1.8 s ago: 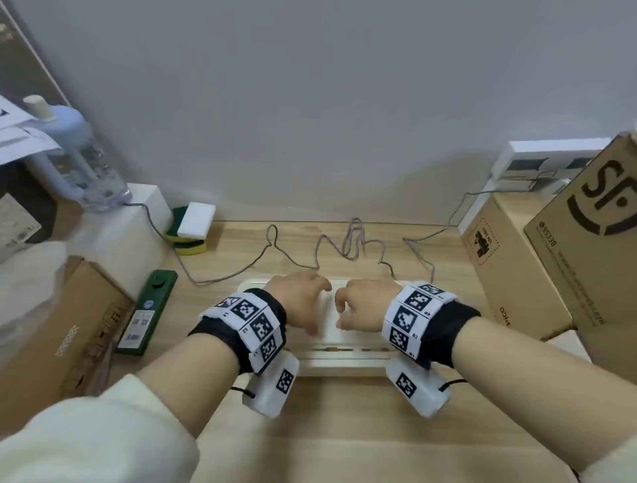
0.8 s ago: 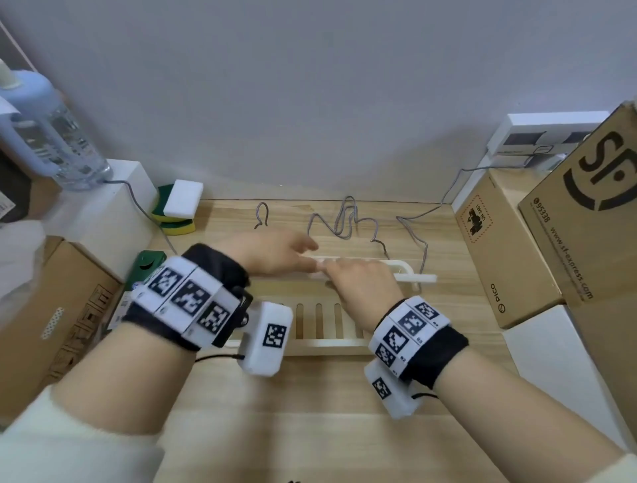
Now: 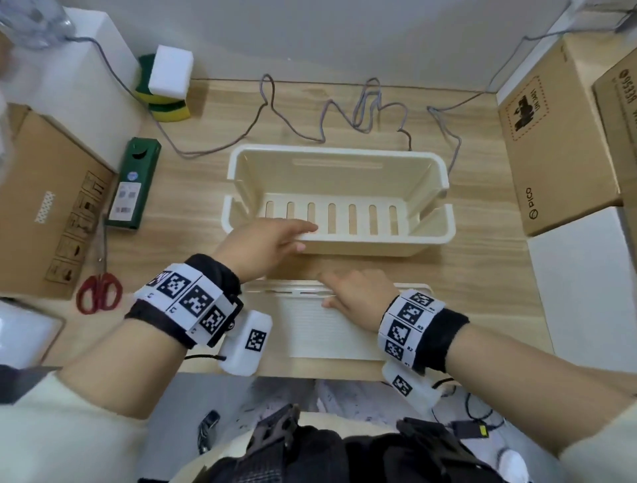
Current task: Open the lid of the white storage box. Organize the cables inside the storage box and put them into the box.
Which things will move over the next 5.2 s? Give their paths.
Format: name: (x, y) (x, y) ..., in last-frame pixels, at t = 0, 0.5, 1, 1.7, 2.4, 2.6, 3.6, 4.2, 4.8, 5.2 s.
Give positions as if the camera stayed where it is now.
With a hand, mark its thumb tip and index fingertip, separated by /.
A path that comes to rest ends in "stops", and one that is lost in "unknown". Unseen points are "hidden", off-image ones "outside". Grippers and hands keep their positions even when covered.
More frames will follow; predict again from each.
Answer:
white slotted storage box: (336, 202) (337, 201) (322, 203) (330, 212) stops
gray braided cable: (353, 112) (353, 112) (353, 112) (278, 109) (250, 29) (250, 28) (287, 53) (257, 45) (265, 62) (306, 98)
left hand: (305, 244)/(316, 224) (302, 247)/(318, 234) (273, 148)/(289, 139) (279, 85)/(268, 104) (253, 13)/(249, 12) (250, 2)/(262, 17) (286, 38)/(282, 55) (275, 36)/(253, 24) (268, 14)/(277, 32) (298, 111)/(300, 97)
right hand: (319, 296)/(317, 276) (316, 279)/(302, 279) (358, 170)/(351, 145) (285, 108)/(295, 102) (268, 70)/(270, 87) (254, 82)/(260, 100) (275, 39)/(274, 65) (277, 61)/(287, 78) (321, 70)/(323, 64) (324, 29)/(327, 28)

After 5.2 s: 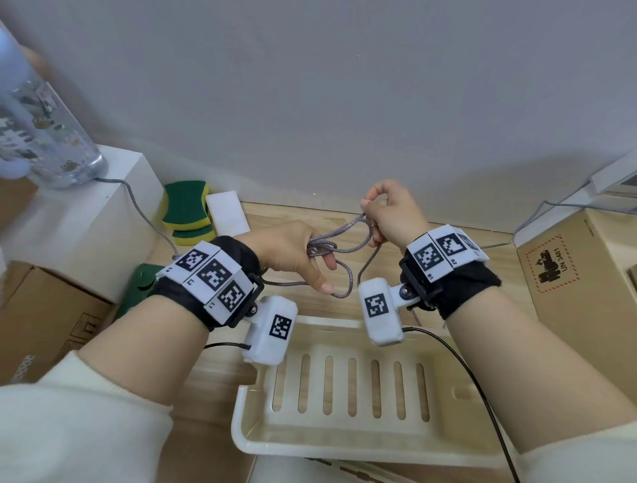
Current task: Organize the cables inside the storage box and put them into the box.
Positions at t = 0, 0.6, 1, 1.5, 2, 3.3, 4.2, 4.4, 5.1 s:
white slotted storage box: (358, 390) (358, 390) (358, 390) (358, 390) (358, 390) (358, 390) (366, 394) (368, 356) (396, 286)
gray braided cable: (333, 247) (327, 205) (301, 175) (313, 185) (344, 204) (367, 222) (370, 199) (365, 194) (372, 179)
left hand: (334, 293)/(335, 269) (345, 223)/(342, 217) (308, 168)/(310, 186) (343, 198)/(325, 189) (359, 231)/(337, 229) (380, 247)/(372, 241) (383, 212)/(368, 220) (379, 206)/(363, 215) (390, 200)/(396, 192)
right hand: (363, 200)/(366, 200) (349, 195)/(347, 191) (335, 254)/(326, 258) (341, 261)/(345, 268) (342, 226)/(347, 227) (380, 220)/(383, 215) (390, 339)/(378, 325) (388, 301)/(378, 295) (390, 205)/(384, 214)

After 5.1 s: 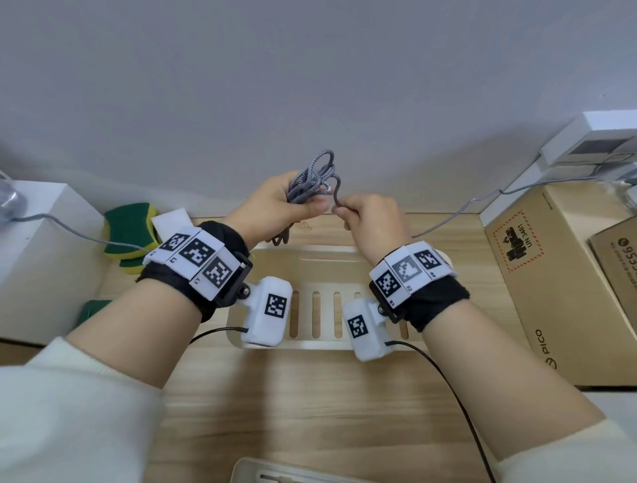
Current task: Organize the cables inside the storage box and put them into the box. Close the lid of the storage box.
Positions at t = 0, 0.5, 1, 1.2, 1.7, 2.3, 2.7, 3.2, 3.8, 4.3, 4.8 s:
white storage box lid: (299, 475) (299, 475) (299, 475) (299, 475) (299, 475) (299, 475) (299, 475) outside (335, 340) (334, 237) (329, 244)
gray braided cable: (313, 181) (320, 205) (339, 282) (338, 295) (331, 273) (309, 281) stops
left hand: (329, 203)/(334, 194) (332, 239)/(345, 211) (338, 310)/(349, 301) (339, 318)/(339, 312) (327, 291)/(321, 285) (318, 251)/(326, 238) (244, 397)/(247, 384) (231, 465)/(247, 456) (211, 317)/(222, 318) (243, 246)/(231, 226) (246, 251)/(232, 236)
right hand: (335, 206)/(331, 216) (364, 218)/(366, 217) (414, 268)/(423, 266) (432, 289)/(438, 282) (406, 296)/(397, 254) (368, 275)/(362, 239) (378, 400)/(373, 374) outside/(398, 468) (437, 368)/(437, 360) (409, 241)/(442, 213) (394, 256)/(414, 232)

